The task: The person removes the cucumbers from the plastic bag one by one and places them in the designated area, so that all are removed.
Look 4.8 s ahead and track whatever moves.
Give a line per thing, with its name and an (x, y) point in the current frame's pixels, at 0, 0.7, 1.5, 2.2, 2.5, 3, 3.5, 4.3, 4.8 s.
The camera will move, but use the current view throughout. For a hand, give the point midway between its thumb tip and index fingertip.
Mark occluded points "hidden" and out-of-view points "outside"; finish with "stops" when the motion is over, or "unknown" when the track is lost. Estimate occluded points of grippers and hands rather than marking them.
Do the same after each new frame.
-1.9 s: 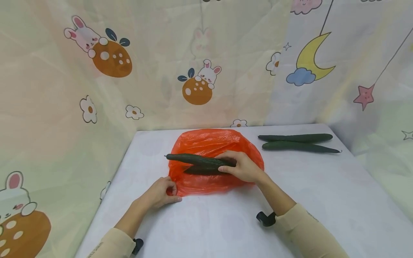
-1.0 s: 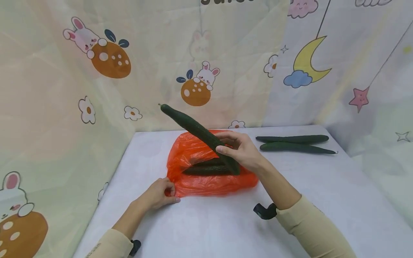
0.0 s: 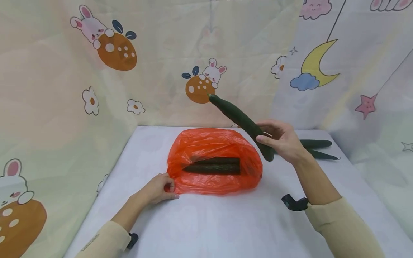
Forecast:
green cucumber: (246, 123) (261, 142) (284, 155) (293, 157) (299, 159) (303, 159) stops
right hand: (258, 133) (271, 149) (291, 158) (299, 160) (307, 161) (312, 160) (307, 156) (298, 153) (291, 153)

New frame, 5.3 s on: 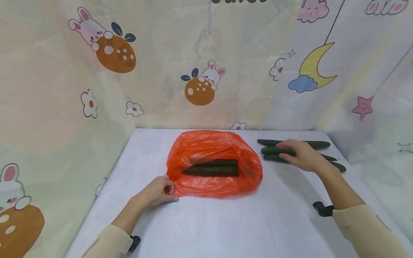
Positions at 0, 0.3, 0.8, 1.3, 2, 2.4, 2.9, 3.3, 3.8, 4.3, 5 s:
right hand: (281, 152) (273, 151) (262, 151) (247, 151) (235, 148) (224, 148) (212, 152) (210, 157) (203, 165) (202, 173) (215, 170)

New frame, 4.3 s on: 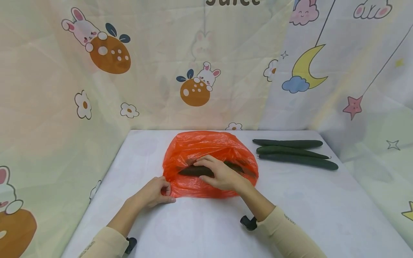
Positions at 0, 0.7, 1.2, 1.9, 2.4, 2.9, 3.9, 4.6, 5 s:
long green cucumber: (210, 173) (213, 170) (213, 170) (214, 173) (214, 174) (212, 178) (196, 175) (185, 177) (180, 180)
right hand: (198, 173) (211, 170) (212, 172) (210, 175) (211, 177) (212, 180) (200, 177) (191, 180) (190, 183)

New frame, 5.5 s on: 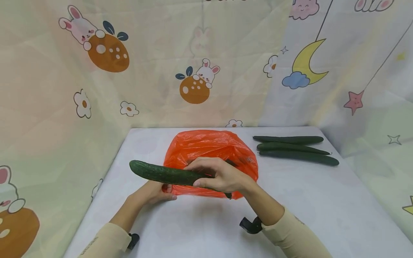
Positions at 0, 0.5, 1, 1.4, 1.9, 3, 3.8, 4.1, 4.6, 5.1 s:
long green cucumber: (179, 176) (187, 176) (207, 173) (225, 172) (243, 167) (273, 166) (288, 166) (293, 166) (300, 164) (302, 164)
right hand: (190, 181) (197, 180) (214, 177) (230, 175) (247, 171) (273, 170) (287, 170) (292, 168) (299, 167) (301, 166)

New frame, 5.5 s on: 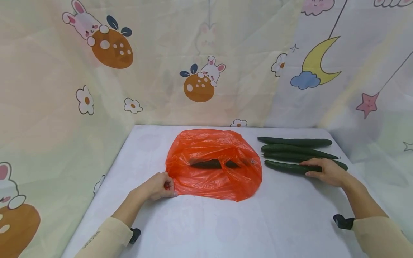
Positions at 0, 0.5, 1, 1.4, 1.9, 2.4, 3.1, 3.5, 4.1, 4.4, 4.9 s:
right hand: (306, 170) (305, 170) (304, 169) (301, 164) (290, 160) (278, 157) (265, 155) (258, 155) (248, 155) (242, 155) (227, 157)

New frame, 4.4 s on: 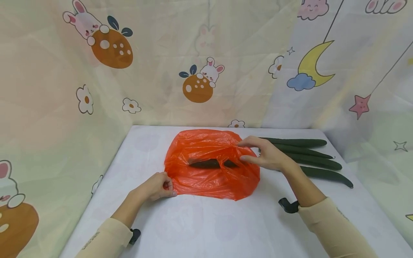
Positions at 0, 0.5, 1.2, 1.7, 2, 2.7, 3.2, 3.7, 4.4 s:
right hand: (240, 154) (226, 156) (208, 158) (202, 163) (195, 170) (196, 173) (201, 172) (211, 165) (213, 161)

